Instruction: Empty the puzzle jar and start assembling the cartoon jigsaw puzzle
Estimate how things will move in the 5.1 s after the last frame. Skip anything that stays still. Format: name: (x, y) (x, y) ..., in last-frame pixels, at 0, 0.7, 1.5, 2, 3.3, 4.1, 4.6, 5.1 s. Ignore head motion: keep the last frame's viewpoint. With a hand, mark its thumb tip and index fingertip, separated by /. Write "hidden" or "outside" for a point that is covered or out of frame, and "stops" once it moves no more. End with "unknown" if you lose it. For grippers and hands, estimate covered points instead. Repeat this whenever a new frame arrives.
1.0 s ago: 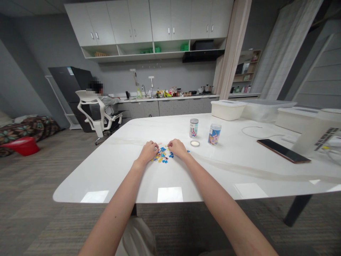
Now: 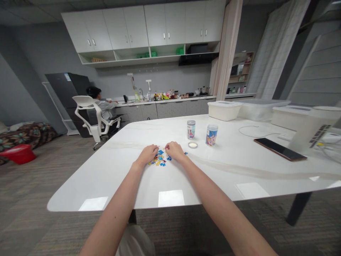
pile of colorful jigsaw puzzle pieces: (161, 157) (161, 156) (167, 154) (165, 155) (165, 155) (166, 153) (168, 154) (165, 154)
left hand: (157, 148)/(160, 150) (156, 148)/(158, 146) (158, 151)/(162, 149) (158, 151)/(162, 149) (161, 152)/(163, 150) (174, 157)/(176, 160) (172, 154)/(174, 155) (152, 148)/(153, 147)
right hand: (168, 148)/(166, 149) (170, 146)/(168, 148) (177, 145)/(174, 145) (170, 150)/(169, 147) (169, 149)/(169, 148) (177, 143)/(175, 144) (178, 144)/(176, 144) (181, 143)/(179, 143)

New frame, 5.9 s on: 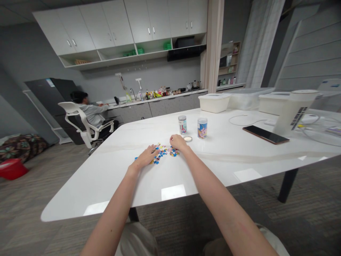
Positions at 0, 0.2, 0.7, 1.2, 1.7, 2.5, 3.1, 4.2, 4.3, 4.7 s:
pile of colorful jigsaw puzzle pieces: (161, 152) (159, 153) (154, 157) (153, 156) (153, 156) (154, 156) (153, 157) (156, 155) stops
left hand: (158, 150)/(157, 147) (153, 152)/(150, 147) (150, 153)/(151, 152) (148, 152)/(151, 153) (147, 153)/(148, 155) (149, 153)/(149, 151) (149, 155)/(149, 151) (150, 154)/(150, 154) stops
right hand: (172, 141)/(170, 141) (167, 143)/(164, 143) (157, 154)/(154, 154) (152, 156)/(152, 153) (159, 151)/(158, 151) (160, 149)/(157, 150) (160, 153)/(157, 154) (161, 152)/(159, 152) stops

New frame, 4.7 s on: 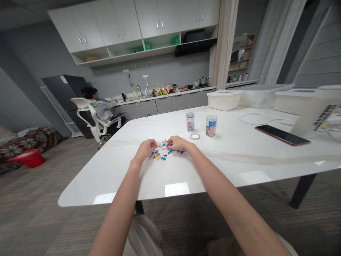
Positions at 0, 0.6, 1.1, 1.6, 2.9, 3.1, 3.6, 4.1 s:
left hand: (156, 147)/(156, 148) (166, 151)/(167, 152) (164, 150)/(166, 152) (163, 150)/(164, 150) stops

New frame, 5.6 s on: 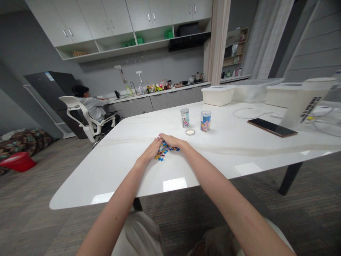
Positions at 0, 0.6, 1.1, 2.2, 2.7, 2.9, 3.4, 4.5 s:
left hand: (161, 139)/(164, 138) (160, 143)/(162, 143) (159, 142)/(162, 142) (157, 147)/(157, 146) (152, 151)/(151, 144) (152, 154)/(152, 146) (158, 150)/(157, 147) (153, 145)/(152, 143)
right hand: (160, 135)/(157, 136) (162, 135)/(164, 141) (162, 138)/(159, 138) (165, 144)/(162, 141) (164, 146)/(162, 140) (166, 152)/(161, 141) (164, 146)/(161, 142) (165, 144)/(161, 143)

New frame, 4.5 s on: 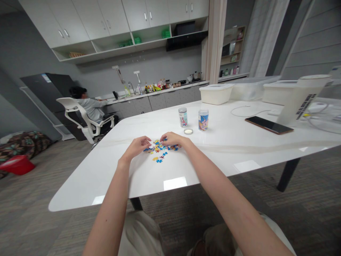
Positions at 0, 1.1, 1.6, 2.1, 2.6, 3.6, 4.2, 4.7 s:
left hand: (152, 145)/(151, 143) (151, 147)/(150, 145) (148, 147)/(149, 144) (153, 159)/(152, 156) (154, 152)/(150, 152) (145, 144)/(148, 145) (144, 148)/(148, 145) (142, 148)/(145, 146)
right hand: (163, 144)/(160, 143) (151, 148)/(151, 148) (155, 145)/(153, 147) (158, 143)/(155, 145) (160, 140)/(157, 142) (170, 135)/(167, 137) (170, 136)/(167, 137) (167, 138)/(165, 139)

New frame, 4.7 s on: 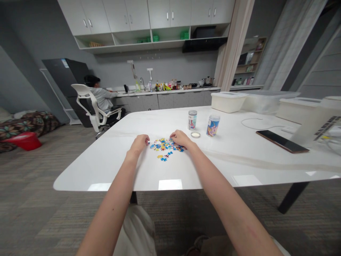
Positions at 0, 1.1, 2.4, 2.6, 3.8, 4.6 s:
left hand: (146, 144)/(149, 142) (154, 144)/(155, 143) (156, 143)/(150, 139) (151, 143)/(148, 140) (160, 144)/(164, 144) (160, 143)/(163, 143)
right hand: (172, 138)/(170, 138) (175, 137)/(173, 137) (177, 133)/(176, 133) (178, 134)/(176, 133) (171, 140)/(169, 140) (174, 138)/(171, 137)

